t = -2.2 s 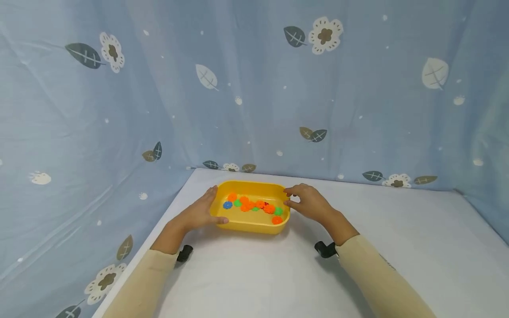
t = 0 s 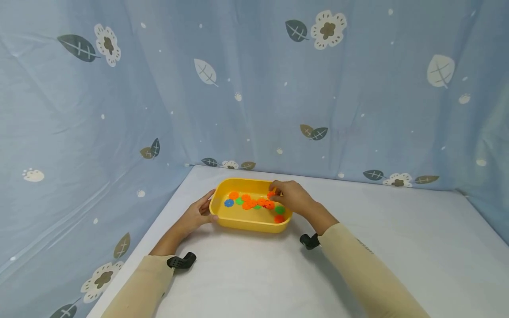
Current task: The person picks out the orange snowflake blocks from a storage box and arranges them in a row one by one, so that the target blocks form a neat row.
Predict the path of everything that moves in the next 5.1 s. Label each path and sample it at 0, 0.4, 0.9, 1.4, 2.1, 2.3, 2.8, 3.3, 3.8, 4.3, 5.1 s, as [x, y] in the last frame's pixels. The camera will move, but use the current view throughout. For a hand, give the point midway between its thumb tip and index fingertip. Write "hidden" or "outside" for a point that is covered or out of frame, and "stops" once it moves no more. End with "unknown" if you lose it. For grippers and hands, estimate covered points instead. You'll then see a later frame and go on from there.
orange snowflake block: [272, 195] [285, 194] [301, 201] [307, 208] [308, 213] stops
right hand: [269, 198] [282, 196] [301, 201] [309, 209] [312, 210] [309, 207] [289, 194] [268, 197] [270, 207] [270, 206] [268, 198]

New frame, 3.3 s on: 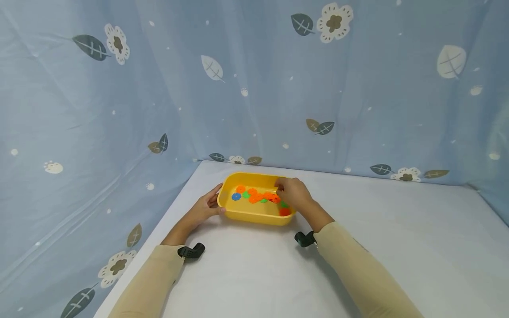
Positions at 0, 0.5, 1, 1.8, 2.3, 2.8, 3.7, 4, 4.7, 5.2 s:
orange snowflake block: [274, 199] [273, 197] [273, 199] [276, 190] [293, 190] [308, 193] [325, 207] stops
right hand: [274, 192] [276, 201] [276, 200] [274, 192] [292, 190] [308, 193] [326, 206] [328, 208] stops

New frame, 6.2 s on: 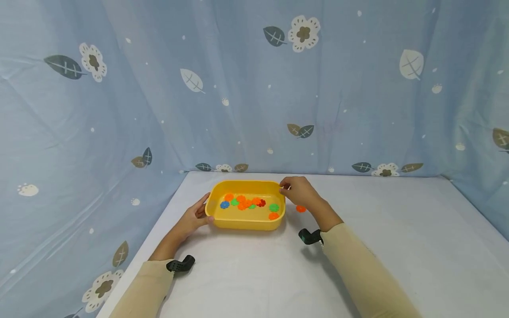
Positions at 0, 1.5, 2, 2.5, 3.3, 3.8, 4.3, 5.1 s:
orange snowflake block: [274, 216] hidden hidden hidden [267, 194] [278, 194] [296, 197] [319, 204]
right hand: [278, 191] [260, 209] [264, 212] [256, 215] [267, 194] [279, 194] [297, 198] [321, 204]

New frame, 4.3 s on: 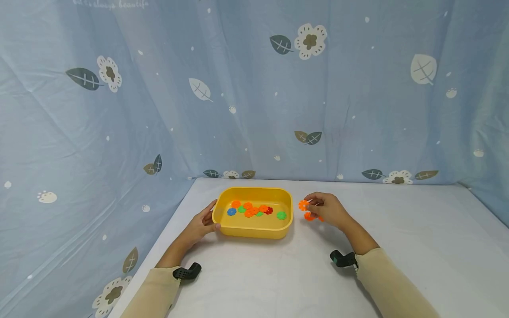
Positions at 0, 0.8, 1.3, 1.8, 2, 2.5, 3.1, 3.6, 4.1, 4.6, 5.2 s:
orange snowflake block: [304, 205] [327, 213] [333, 217] [337, 218] stops
right hand: [305, 206] [329, 213] [335, 216] [339, 218] [339, 219] [339, 220] [338, 215] [315, 205] [288, 202] [265, 205] [258, 212]

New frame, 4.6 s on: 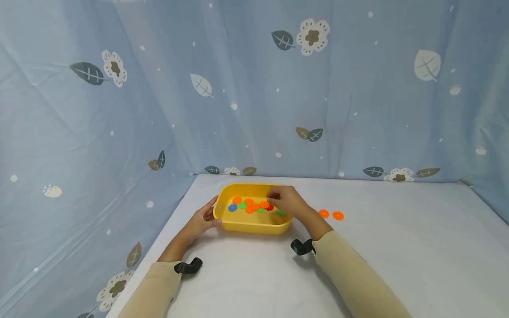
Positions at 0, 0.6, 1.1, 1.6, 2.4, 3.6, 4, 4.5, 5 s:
orange snowflake block: [264, 205] [262, 204] [261, 211] [262, 208] [269, 199] [307, 201] [318, 203] [331, 209] [347, 212]
right hand: [266, 202] [259, 208] [263, 214] [258, 208] [268, 198] [309, 200] [321, 204] [334, 208] [350, 212]

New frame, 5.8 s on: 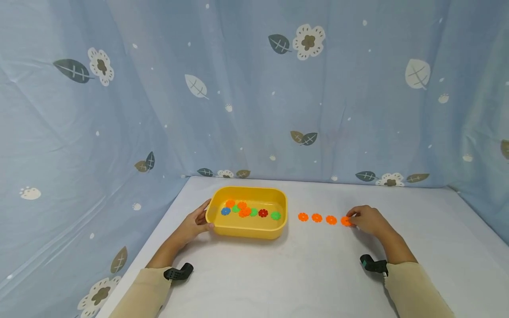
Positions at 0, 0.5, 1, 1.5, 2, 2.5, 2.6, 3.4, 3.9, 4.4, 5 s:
orange snowflake block: [247, 211] [247, 211] [247, 211] [247, 211] [247, 211] [247, 211] [247, 211] [248, 216] [250, 218] [252, 217] [263, 206]
right hand: [350, 221] [345, 224] [346, 222] [325, 202] [283, 199] [255, 207] [251, 210] [248, 221] [251, 221] [251, 217] [264, 207]

